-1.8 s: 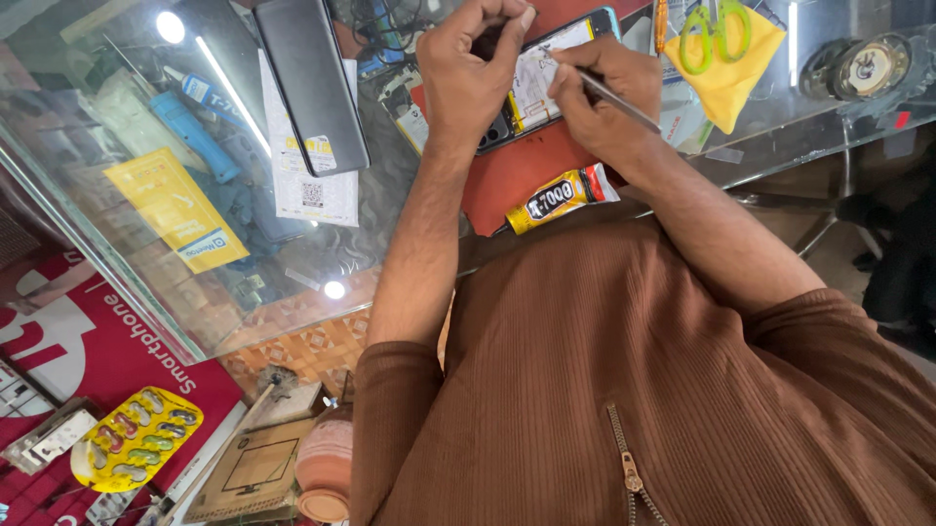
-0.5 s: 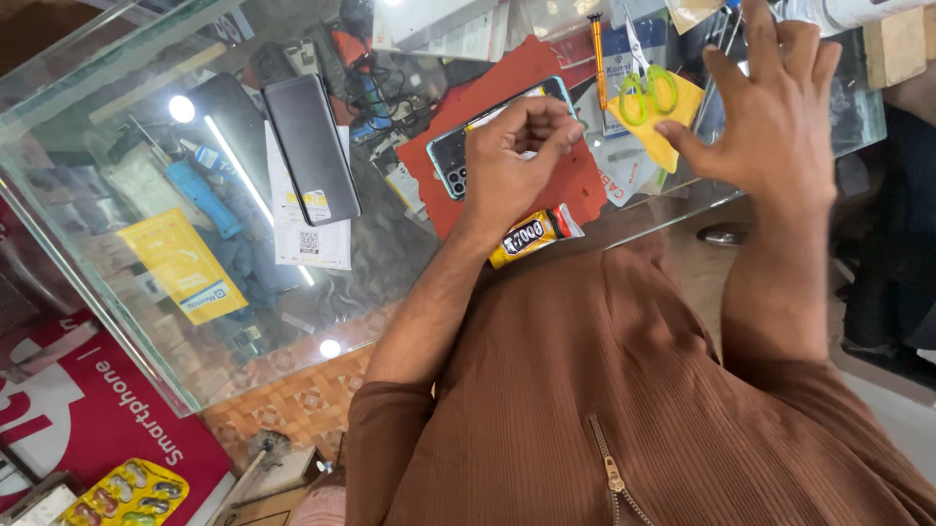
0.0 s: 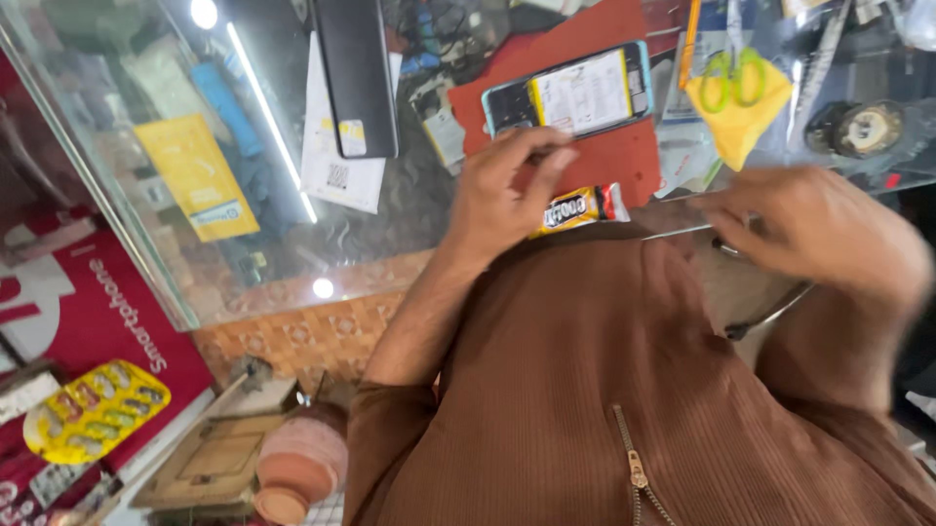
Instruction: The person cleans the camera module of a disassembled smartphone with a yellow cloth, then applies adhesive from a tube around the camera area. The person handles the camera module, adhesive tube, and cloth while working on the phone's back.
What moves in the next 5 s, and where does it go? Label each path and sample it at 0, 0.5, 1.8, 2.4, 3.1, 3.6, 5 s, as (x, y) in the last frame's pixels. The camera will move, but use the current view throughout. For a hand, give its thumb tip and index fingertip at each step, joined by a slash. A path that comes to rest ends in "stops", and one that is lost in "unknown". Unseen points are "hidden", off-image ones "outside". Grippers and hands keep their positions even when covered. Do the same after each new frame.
yellow adhesive tube: (578, 209) (578, 208) (627, 226) (620, 224) (624, 222) (627, 223) (617, 236)
left hand: (571, 162)/(565, 141) (522, 250)/(521, 234) (528, 237)/(523, 227) (526, 226)/(523, 218) (527, 228)/(521, 225) (517, 232)/(524, 236) (536, 247)/(529, 239)
right hand: (713, 215)/(718, 197) (599, 207)/(622, 171) (662, 216)/(667, 205) (635, 213)/(627, 205) (640, 214)/(631, 200) (642, 211)/(631, 202) (647, 229)/(623, 226)

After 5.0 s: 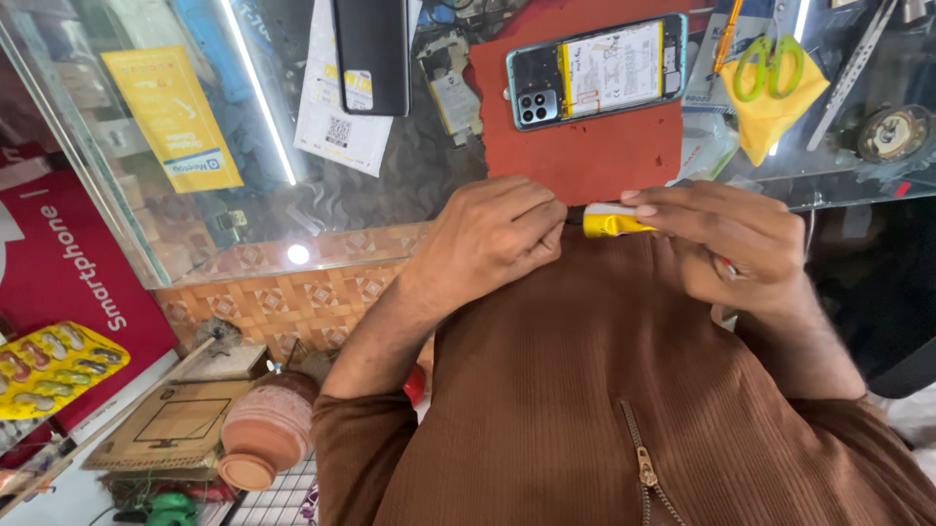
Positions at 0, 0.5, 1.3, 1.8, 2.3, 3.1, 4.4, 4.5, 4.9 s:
yellow adhesive tube: (646, 222) (692, 193) (672, 212) (637, 223) (658, 219) (672, 196) (607, 74) (584, 67) (556, 53)
left hand: (555, 226)/(550, 218) (526, 203)/(515, 205) (562, 229)/(555, 221) (544, 221)/(541, 220) (543, 231)/(538, 227) (573, 214)/(560, 199) (503, 120)/(485, 95) (502, 120)/(484, 93) (485, 112)/(472, 87)
right hand: (673, 217)/(653, 212) (712, 183)/(695, 171) (689, 200)/(677, 187) (673, 226)/(643, 213) (670, 199)/(660, 194) (692, 181)/(679, 171) (615, 77)/(600, 45) (611, 74)/(584, 35) (597, 69)/(557, 32)

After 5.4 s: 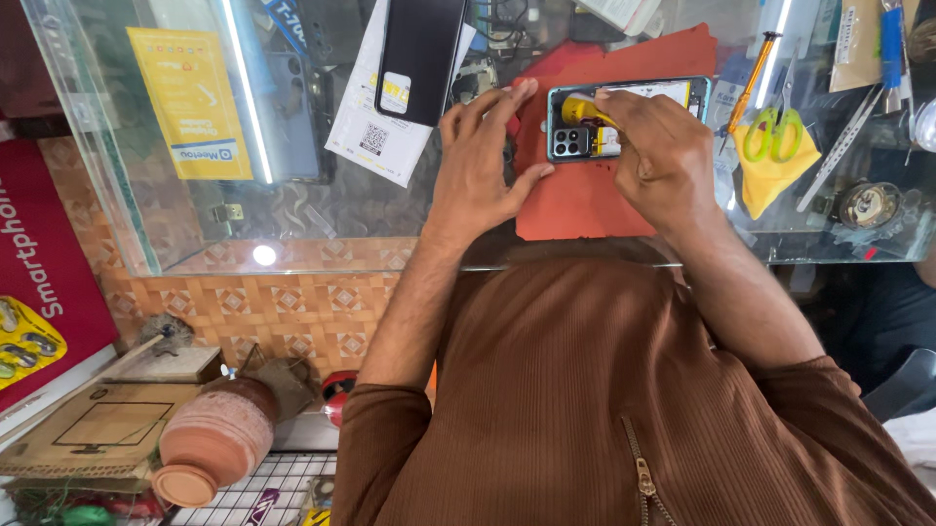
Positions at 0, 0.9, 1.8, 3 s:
yellow adhesive tube: (598, 114) (595, 147) (639, 154) (617, 99)
right hand: (633, 126)/(604, 97) (629, 159)/(599, 134) (653, 163)/(636, 138) (658, 117)/(628, 85)

